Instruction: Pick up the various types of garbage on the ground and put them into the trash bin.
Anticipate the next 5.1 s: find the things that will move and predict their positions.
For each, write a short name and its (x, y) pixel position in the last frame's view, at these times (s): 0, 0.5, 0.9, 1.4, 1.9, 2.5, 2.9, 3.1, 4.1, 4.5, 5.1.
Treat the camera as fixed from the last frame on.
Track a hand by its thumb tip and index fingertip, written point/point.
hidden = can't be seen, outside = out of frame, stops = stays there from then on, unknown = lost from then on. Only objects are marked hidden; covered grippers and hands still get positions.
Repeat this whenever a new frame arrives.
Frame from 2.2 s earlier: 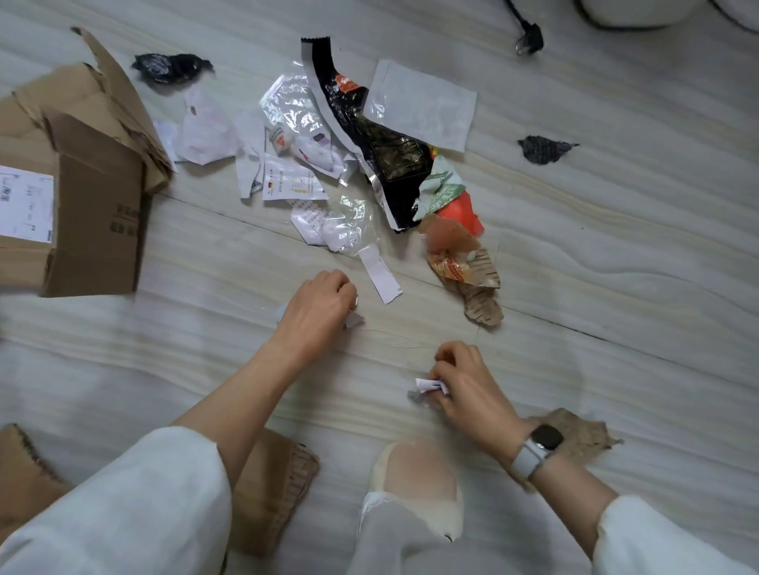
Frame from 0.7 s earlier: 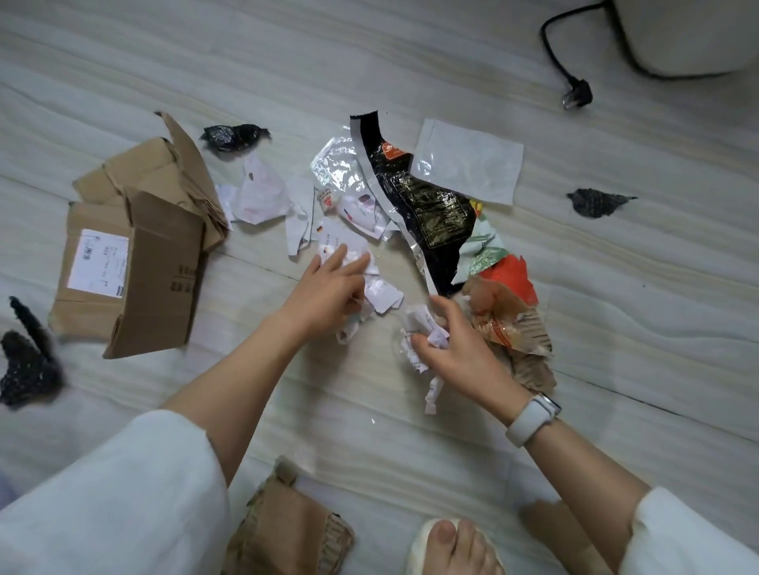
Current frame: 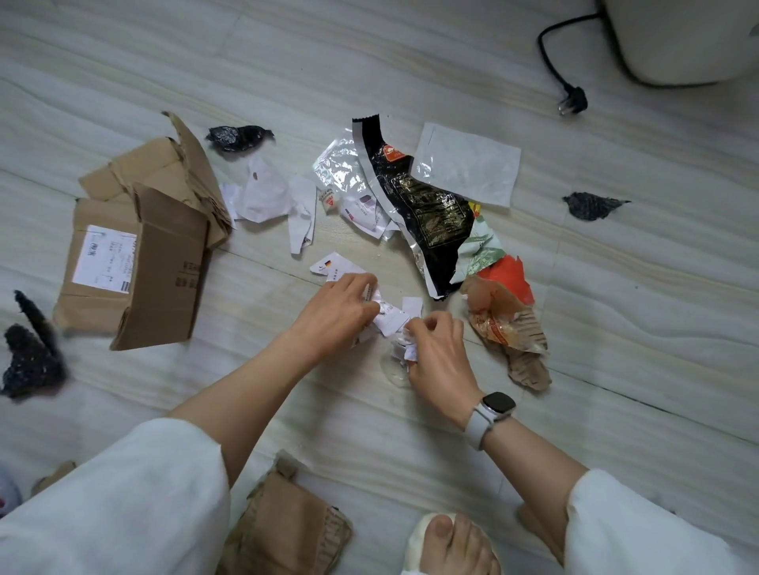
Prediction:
bunch of white paper scraps and labels: (358, 299) (355, 305) (345, 325) outside outside outside outside hidden hidden hidden hidden
crumpled white paper and clear film bunch: (406, 341) (400, 344) (418, 342) outside outside outside outside hidden hidden hidden hidden
crumpled white paper pieces: (266, 194) (266, 194) (266, 194) (266, 194) (266, 194) (266, 194) (266, 194) (266, 194) (277, 203) (283, 213) (282, 221)
shiny clear plastic wrapper: (342, 170) (342, 170) (342, 170) (342, 170) (342, 170) (342, 170) (342, 170) (342, 170) (347, 165) (374, 158) (380, 219)
left hand: (340, 339)/(351, 328) (344, 343)/(359, 316) (336, 332)/(337, 316) outside outside unknown
right hand: (416, 351)/(409, 328) (415, 349)/(406, 333) (420, 357)/(409, 325) outside unknown

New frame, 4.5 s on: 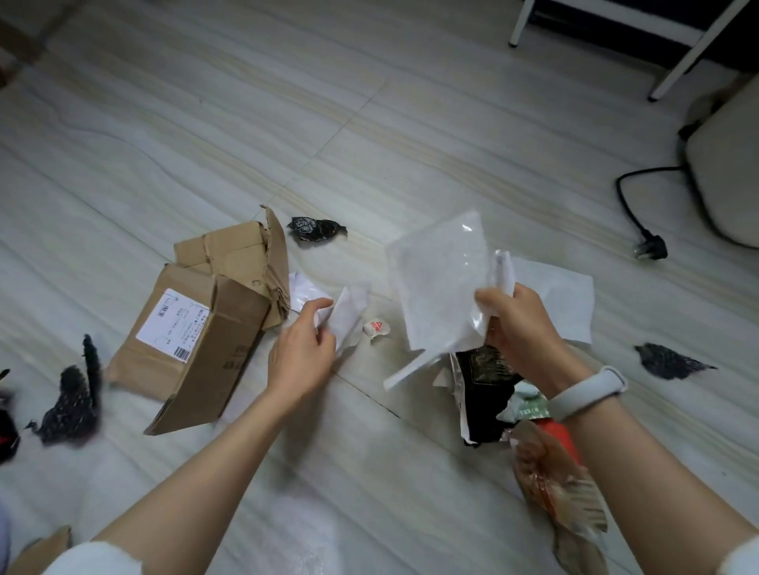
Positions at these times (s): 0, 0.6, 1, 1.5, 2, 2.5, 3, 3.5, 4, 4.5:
crumpled white paper pieces: (342, 312) (337, 316) (337, 330) (340, 340) (318, 336) hidden outside hidden hidden hidden
shiny clear plastic wrapper: (441, 282) (433, 332) (428, 344) (436, 349) (469, 282) hidden hidden hidden hidden hidden
long black foil bag: (486, 385) (486, 385) (486, 385) (460, 342) (453, 317) hidden hidden outside stops
flat white plastic pouch: (553, 299) (553, 299) (553, 299) (515, 312) (494, 283) outside outside outside stops
green and white wrapper: (525, 404) (525, 404) (525, 404) (543, 375) (558, 363) (422, 394) (291, 425) (163, 454) stops
left hand: (325, 327)/(332, 298) (366, 338)/(336, 292) (344, 365)/(335, 322) (336, 356)/(325, 306) (319, 339)/(316, 337) outside unknown
right hand: (474, 299)/(466, 297) (454, 343)/(466, 308) (436, 379)/(453, 314) (478, 364)/(456, 319) (489, 325)/(468, 305) outside outside outside outside outside

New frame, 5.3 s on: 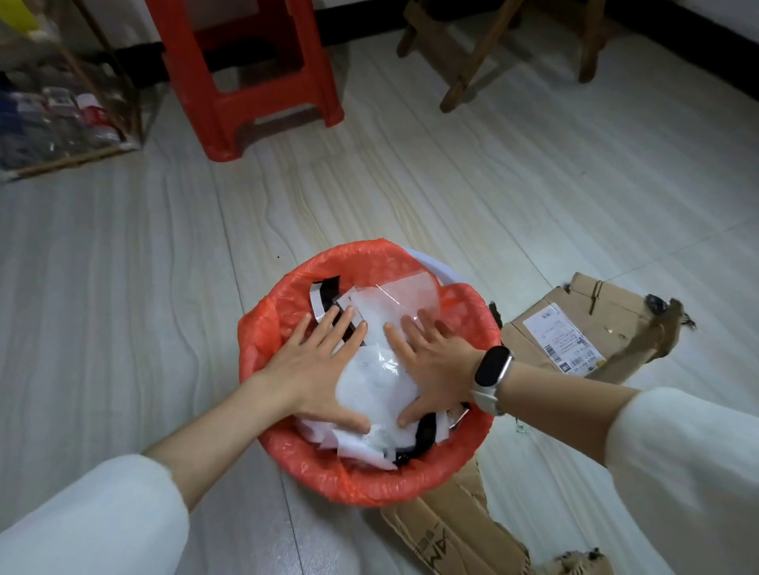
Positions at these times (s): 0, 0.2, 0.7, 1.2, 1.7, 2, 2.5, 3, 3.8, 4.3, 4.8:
brown tape and red plastic scraps: outside outside outside outside outside outside outside outside (757, 431) (742, 381) (451, 226)
small white and red scrap: (701, 427) (701, 427) (701, 427) (701, 427) (701, 427) (701, 427) (705, 436) (748, 434) (707, 371) (729, 335) (368, 257)
crumpled black plastic scrap: (664, 308) (664, 308) (664, 308) (664, 308) (664, 308) (664, 308) (664, 308) (664, 308) (693, 355) (707, 346) (373, 277)
left hand: (371, 422)/(365, 315) (364, 410)/(366, 320) (364, 322)/(361, 290) (744, 321)/(745, 305) outside (751, 516)/(748, 468) (716, 454)/(717, 452) outside/(758, 426) (715, 372)/(717, 367) (756, 335)/outside (400, 247)/(402, 253)
right hand: (397, 421)/(388, 318) (386, 421)/(392, 325) (407, 343)/(401, 276) outside outside outside outside outside outside (754, 390)/outside (478, 249)/(484, 221)

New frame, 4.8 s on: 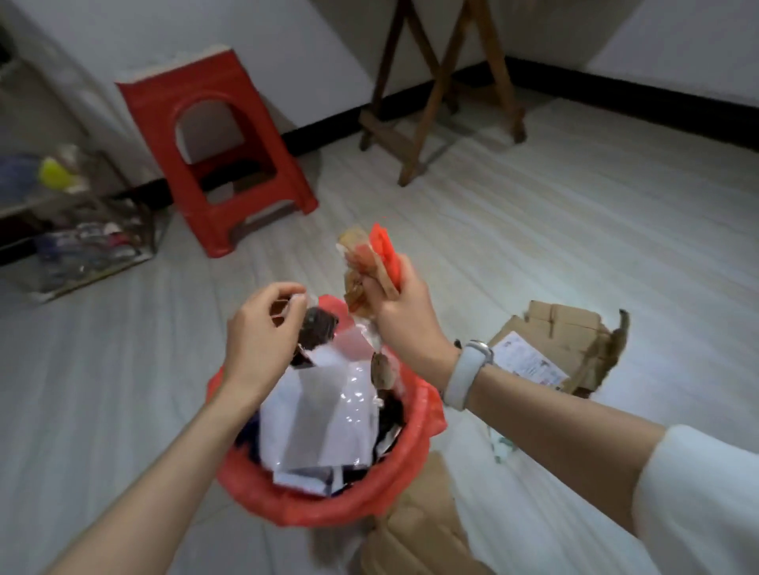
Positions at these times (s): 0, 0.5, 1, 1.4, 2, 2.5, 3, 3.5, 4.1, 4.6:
lavender trash basket with red liner: (326, 415) (328, 406) (242, 376) (245, 383) (245, 383) (245, 383) (245, 383) (245, 383) (245, 383) (259, 387)
green and white wrapper: (502, 443) (502, 443) (502, 443) (502, 443) (471, 433) (439, 429) (421, 317) (217, 382) (203, 411) (203, 411)
brown tape and red plastic scraps: (369, 275) (272, 335) stops
crumpled black plastic scrap: (311, 327) (229, 343) stops
black instant noodle packet: (389, 364) (389, 364) (389, 364) (389, 364) (387, 385) (385, 437) (376, 331) (227, 365) (234, 381) (569, 375)
large black bubble wrap scrap: (447, 368) (447, 368) (447, 368) (447, 368) (447, 368) (443, 405) (437, 281) (268, 360) (268, 366) (666, 360)
torn cardboard box with shipping label: (557, 350) (557, 350) (557, 350) (557, 350) (557, 350) (536, 370) (501, 373) stops
left hand: (306, 296)/(311, 300) (376, 444)/(372, 370) (286, 432)/(306, 394) (429, 423)/(431, 390) (410, 408)/(400, 368) (391, 446)/(390, 414) (366, 331)/(355, 304) (229, 369)/(220, 337) (215, 364)/(226, 351) (162, 350)/(154, 346)
right hand: (365, 286)/(362, 265) (398, 369)/(393, 333) (350, 343)/(354, 319) (499, 413)/(474, 389) (481, 432)/(481, 432) (451, 420)/(440, 412) (438, 294)/(436, 278) (259, 357)/(251, 326) (255, 383)/(269, 379) (329, 349)/(329, 327)

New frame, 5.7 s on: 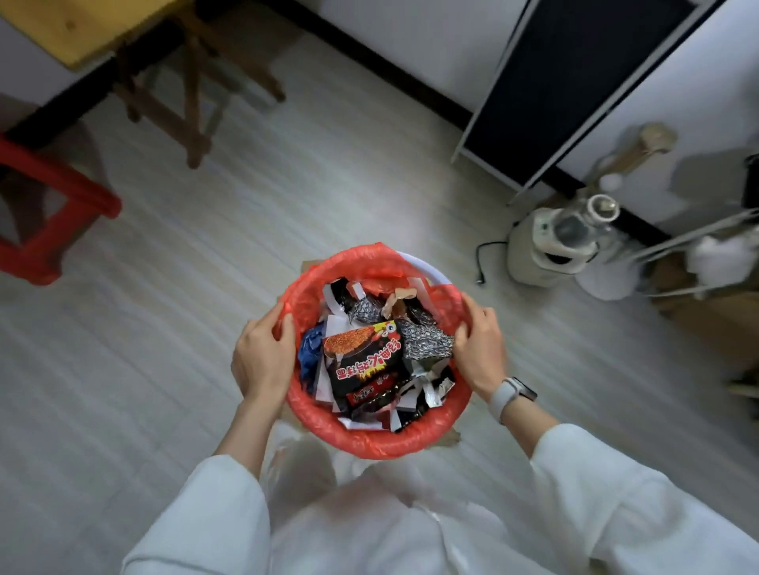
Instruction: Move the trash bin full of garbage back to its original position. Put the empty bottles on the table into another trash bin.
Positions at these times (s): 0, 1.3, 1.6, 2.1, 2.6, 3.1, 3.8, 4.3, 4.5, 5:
lavender trash basket with red liner: (376, 351) (401, 18) (392, 6) (373, 59) (371, 66) (372, 64) (372, 64) hidden hidden hidden
left hand: (286, 312)/(282, 297) outside outside (346, 34)/(345, 37) (354, 49)/(351, 50) outside (438, 39)/(448, 49) (563, 201)/(573, 214) (633, 254)/(640, 266) outside
right hand: (464, 324)/(460, 292) outside outside (407, 50)/(410, 45) (402, 66)/(406, 58) (412, 13)/(412, 16) (433, 93)/(439, 103) (518, 255)/(522, 266) (586, 310)/(586, 320) outside

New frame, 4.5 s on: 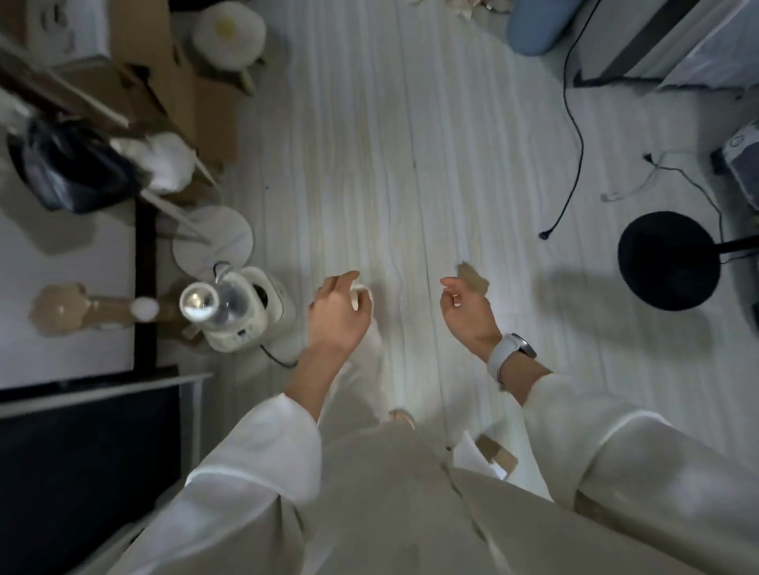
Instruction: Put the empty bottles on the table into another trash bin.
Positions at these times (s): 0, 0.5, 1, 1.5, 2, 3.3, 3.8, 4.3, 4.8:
left hand: (361, 289)/(355, 270) (372, 18)/(367, 7) outside outside outside outside outside outside outside
right hand: (446, 293)/(440, 282) (448, 41)/(448, 40) outside outside outside outside outside outside outside

